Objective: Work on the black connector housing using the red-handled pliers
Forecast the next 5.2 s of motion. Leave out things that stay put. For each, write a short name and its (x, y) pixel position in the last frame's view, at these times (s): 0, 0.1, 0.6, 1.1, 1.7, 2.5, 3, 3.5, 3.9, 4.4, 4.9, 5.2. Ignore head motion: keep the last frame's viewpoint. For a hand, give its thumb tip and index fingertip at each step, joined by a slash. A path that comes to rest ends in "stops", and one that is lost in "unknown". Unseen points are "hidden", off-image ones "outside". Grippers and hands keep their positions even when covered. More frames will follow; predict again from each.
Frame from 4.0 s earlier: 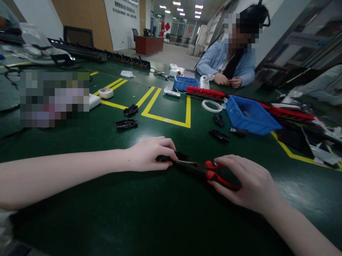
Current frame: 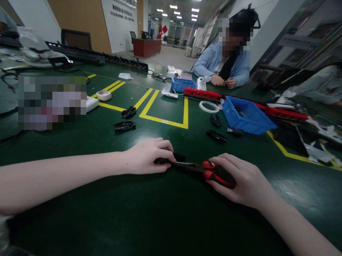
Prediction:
red-handled needle-nose pliers: (206, 170) (206, 170) (204, 169) (206, 169) (204, 169) (205, 162) (205, 164) (206, 165) (207, 166) (204, 166) stops
right hand: (210, 177)/(209, 162) (210, 177)/(209, 163) (208, 177)/(209, 162) (211, 176)/(211, 162) (209, 176)/(208, 160) (210, 169)/(206, 150) (207, 171)/(206, 155) (208, 172)/(208, 157) (209, 173)/(210, 157) (206, 173)/(207, 158) (204, 173)/(205, 159) (205, 174)/(204, 159)

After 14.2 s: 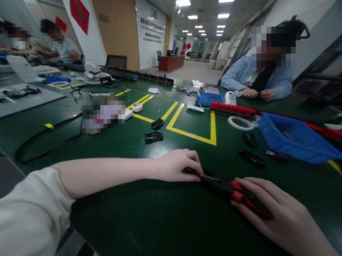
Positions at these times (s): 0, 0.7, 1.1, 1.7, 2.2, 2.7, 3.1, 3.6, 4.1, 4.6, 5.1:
red-handled needle-nose pliers: (235, 190) (235, 190) (234, 190) (242, 181) (240, 181) (232, 180) (234, 178) (237, 177) (242, 183) (234, 191) (235, 192)
black connector housing: (197, 171) (197, 171) (198, 172) (197, 174) (198, 177) (200, 177) (199, 178) (198, 179) (196, 174) stops
left hand: (198, 180)/(201, 177) (198, 180)/(202, 176) (199, 181)/(200, 177) (201, 180)/(199, 179) (201, 178)/(200, 180) (202, 176)/(200, 179) (202, 177)/(200, 180) (200, 187)/(201, 182) (198, 182)/(201, 180) (197, 179)/(200, 176) (197, 179)/(200, 177)
right hand: (238, 200)/(234, 180) (240, 200)/(236, 180) (239, 197)/(235, 179) (246, 187)/(252, 171) (248, 188)/(250, 177) (241, 190)/(237, 182) (239, 189)/(236, 172) (239, 188)/(242, 173) (246, 196)/(245, 177) (238, 203)/(239, 184) (239, 204)/(239, 186)

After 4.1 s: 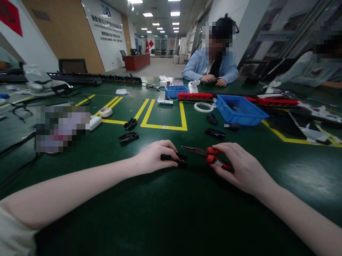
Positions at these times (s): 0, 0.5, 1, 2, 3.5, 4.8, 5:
red-handled needle-nose pliers: (208, 154) (204, 162) (205, 163) (205, 163) (207, 163) (206, 163) (204, 164)
right hand: (213, 163)/(210, 148) (209, 171)/(206, 155) (209, 171)/(207, 157) (209, 170)/(207, 156) (212, 169)/(210, 157) (209, 170)/(207, 159) (208, 170)/(206, 159)

